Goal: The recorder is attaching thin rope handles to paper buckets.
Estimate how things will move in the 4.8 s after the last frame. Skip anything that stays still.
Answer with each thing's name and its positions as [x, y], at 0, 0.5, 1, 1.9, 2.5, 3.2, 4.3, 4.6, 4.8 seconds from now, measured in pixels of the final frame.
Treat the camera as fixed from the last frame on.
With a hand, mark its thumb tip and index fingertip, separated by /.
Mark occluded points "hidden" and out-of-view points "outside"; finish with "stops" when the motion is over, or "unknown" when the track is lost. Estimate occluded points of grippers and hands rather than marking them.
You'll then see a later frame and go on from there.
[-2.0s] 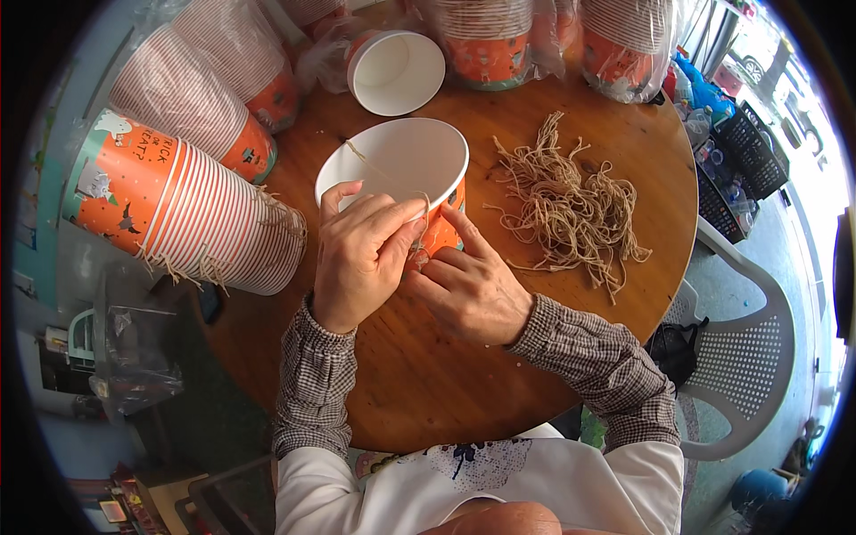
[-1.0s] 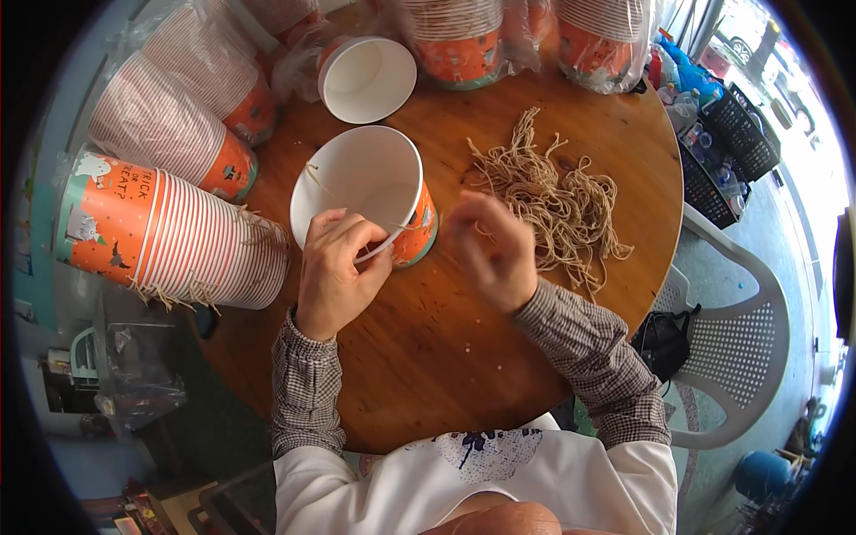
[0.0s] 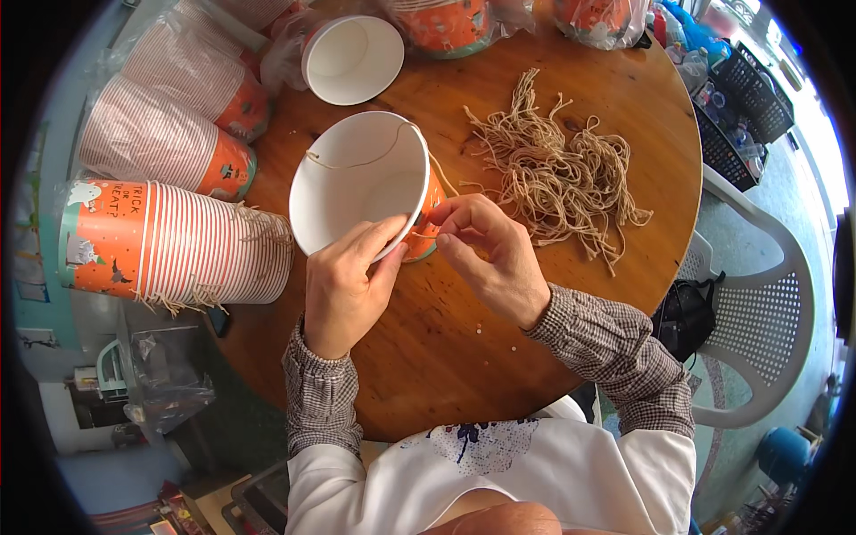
orange paper bucket: [366, 186] [369, 188] [368, 187] [375, 183] [358, 169] [380, 170] [384, 182] stops
thin rope piece: [419, 136] [422, 138] [423, 138] [389, 189] [359, 162] [401, 210] [388, 164] [389, 188] [389, 189]
left hand: [402, 243]/[405, 218] [406, 242]/[410, 216] [408, 243]/[410, 218] [400, 233]/[389, 232] [392, 215]/[381, 186] [392, 211]/[394, 201] [403, 224]/[402, 215] [391, 220]/[403, 217] [394, 221]/[405, 219]
right hand: [443, 239]/[445, 239] [441, 239]/[443, 236] [433, 242]/[438, 235] [408, 199]/[414, 187] [395, 207]/[386, 191] [414, 228]/[375, 172] [428, 197]/[402, 152] [431, 189]/[428, 157] [428, 198]/[421, 169]

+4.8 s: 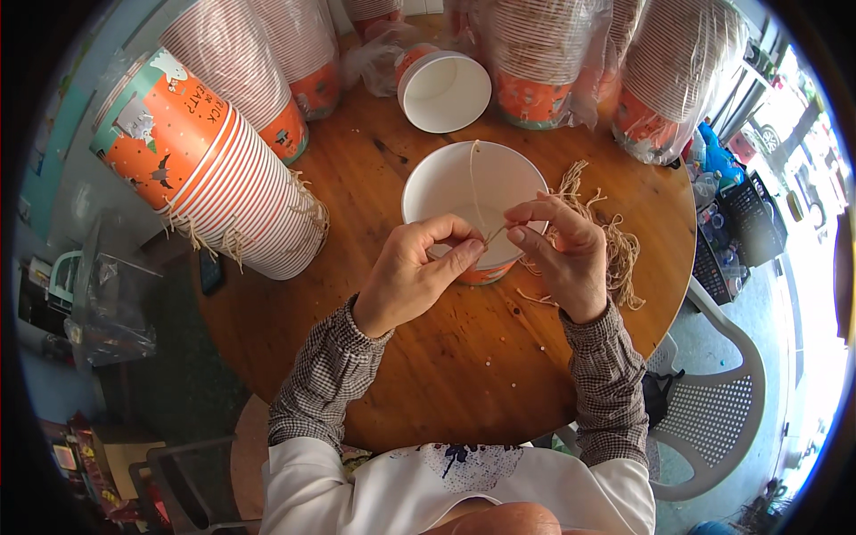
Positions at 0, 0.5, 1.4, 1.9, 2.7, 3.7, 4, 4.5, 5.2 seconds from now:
orange paper bucket: [475, 210] [474, 211] [470, 209] [471, 214] [481, 219] [490, 221] [492, 224] [489, 225] [496, 230]
thin rope piece: [481, 218] [471, 217] [484, 196] [484, 200] [492, 206] [492, 210] [490, 221] [509, 226] [508, 211]
left hand: [478, 244]/[481, 246] [457, 224]/[459, 218] [467, 238]/[461, 224] [456, 242]/[467, 230] [456, 242]/[461, 236] [469, 247]/[472, 236] [458, 248]/[471, 239] [464, 261]/[488, 254] [498, 267]/[489, 245]
right hand: [511, 236]/[513, 212] [516, 239]/[516, 229] [480, 231]/[480, 225] [483, 237]/[484, 223] [489, 246]/[494, 221] [492, 248]/[496, 235] [503, 244]/[507, 233] [528, 226]/[531, 217] [507, 248]/[506, 236]

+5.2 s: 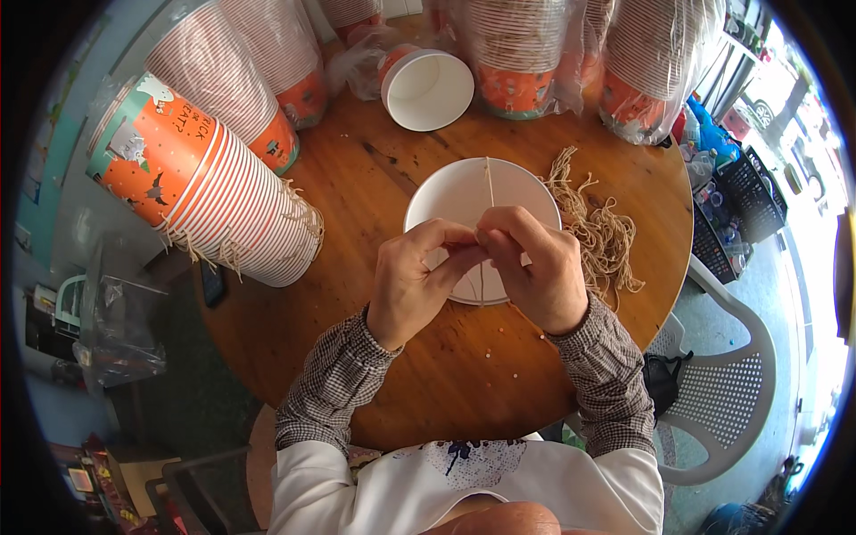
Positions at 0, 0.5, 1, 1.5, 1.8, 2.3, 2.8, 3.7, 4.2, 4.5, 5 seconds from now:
orange paper bucket: [481, 221] [486, 234] [493, 222] [466, 197] [417, 166] [104, 103] [150, 147] stops
thin rope piece: [491, 201] [517, 205] [548, 202] [541, 155] [417, 205] hidden hidden hidden hidden hidden hidden
orange paper bucket: [428, 90] [428, 90] [428, 90] [428, 90] [428, 90] [428, 90] [428, 90] [428, 90] [426, 91] [414, 95] [414, 104]
left hand: [486, 257]/[475, 236] [476, 267]/[466, 266] [485, 289]/[480, 293] [438, 240]/[435, 231] [367, 210]/[355, 202] [77, 178]/[89, 167] [137, 225]/[146, 224] [363, 161]/[363, 133] [388, 108]/[374, 109] [376, 113]/[365, 114] [380, 124]/[369, 113]
right hand: [492, 237]/[490, 225] [545, 208]/[538, 185] [586, 174]/[584, 149] [562, 183]/[553, 170] [511, 216]/[488, 186] [486, 236]/[471, 212] [481, 242]/[468, 220] [547, 189]/[545, 172] [576, 178]/[576, 162] [562, 169]/[560, 157] [457, 103]/[464, 88]

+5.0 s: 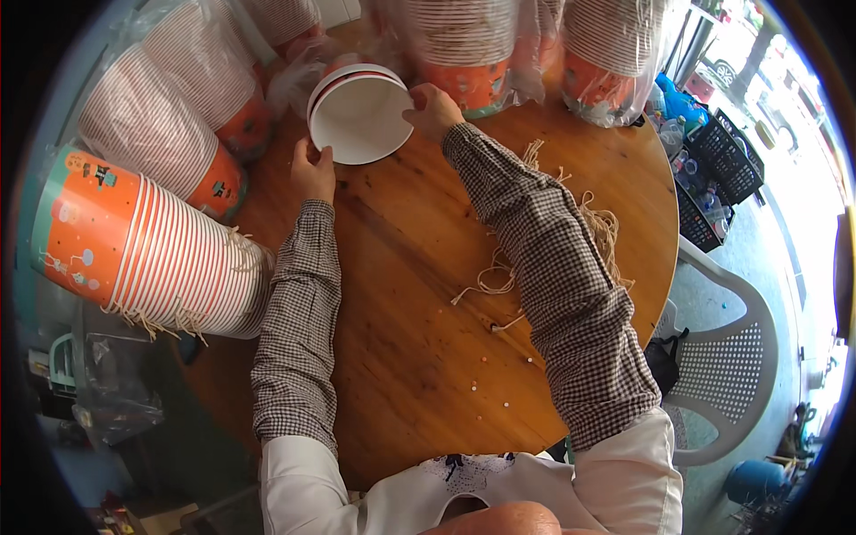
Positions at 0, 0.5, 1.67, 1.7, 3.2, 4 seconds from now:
orange paper bucket: [361, 118] [367, 170] [350, 200] [358, 207] [333, 220] [333, 220]
short stack of orange paper buckets: [349, 72] [380, 131] stops
thin rope piece: hidden hidden [558, 239] [557, 239] [534, 231] [529, 232]
left hand: [330, 145]/[316, 134] [305, 194]/[284, 167] [304, 249]/[285, 222] [303, 255]/[286, 227] [441, 274]/[436, 268] [437, 272]/[431, 268]
right hand: [408, 110]/[413, 92] [485, 167]/[482, 170] [564, 235]/[569, 230] [563, 235]/[567, 229] [457, 275]/[461, 267] [458, 273]/[464, 269]

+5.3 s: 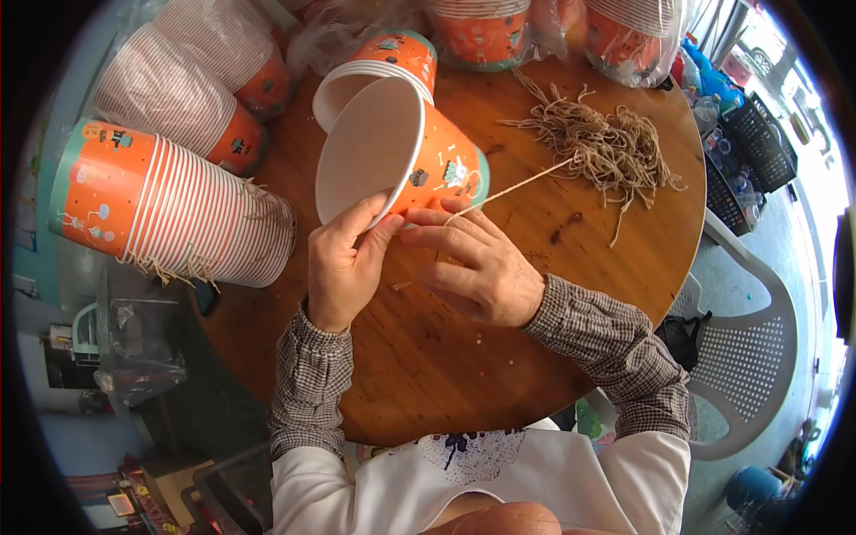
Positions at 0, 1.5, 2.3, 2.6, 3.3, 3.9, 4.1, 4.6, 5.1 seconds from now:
thin rope piece: [508, 189] [504, 212] [524, 199] [523, 200] [527, 197] [536, 187] [538, 186] stops
left hand: [396, 214]/[394, 190] [416, 221]/[417, 206] [420, 217]/[420, 208] [420, 216]/[416, 209] [435, 220]/[426, 211] [443, 217]/[437, 211] [443, 228]/[437, 229] [445, 180]/[456, 174] [467, 171]/[476, 172]
right hand: [434, 283]/[434, 272] [457, 265]/[456, 263] [459, 218]/[458, 216] [458, 216]/[459, 217] [452, 204]/[452, 204] [461, 194]/[460, 200] [462, 190]/[460, 195] [458, 194]/[458, 195] [477, 181]/[474, 191]

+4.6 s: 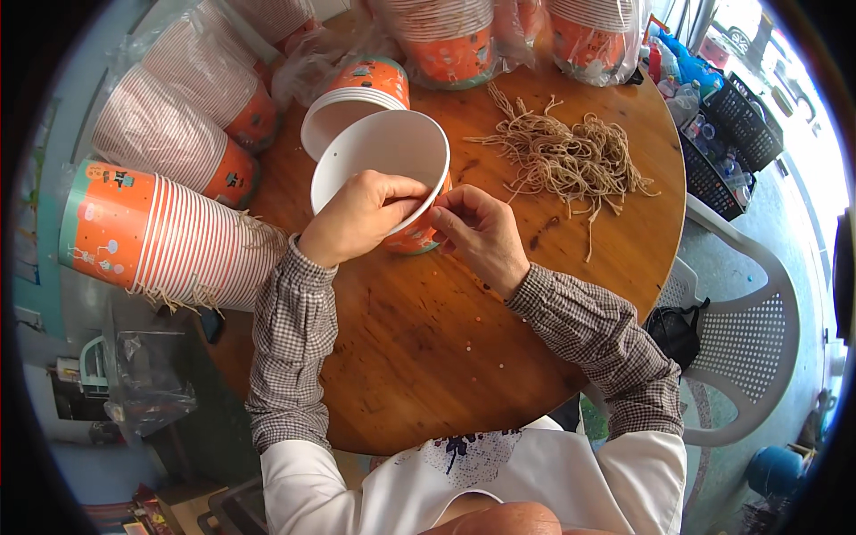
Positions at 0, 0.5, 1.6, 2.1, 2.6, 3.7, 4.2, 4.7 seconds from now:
orange paper bucket: [383, 174] [392, 178] [374, 210] [352, 193] [304, 226] [354, 202] [385, 212] [375, 214]
thin rope piece: [511, 197] [514, 196] [475, 168] [485, 176] [449, 183] [417, 224] [431, 241] [455, 265]
left hand: [422, 201]/[433, 194] [440, 191]/[450, 190] [391, 201]/[393, 196] [413, 224]/[398, 200] [324, 248]/[320, 248] [357, 222]/[363, 220] [426, 246]/[434, 239] [418, 244]/[428, 241]
right hand: [435, 212]/[437, 214] [451, 199]/[450, 209] [418, 204]/[412, 187] [402, 219]/[400, 204] [559, 123]/[557, 117] [446, 217]/[440, 207] [439, 224]/[426, 213] [441, 239]/[432, 215]

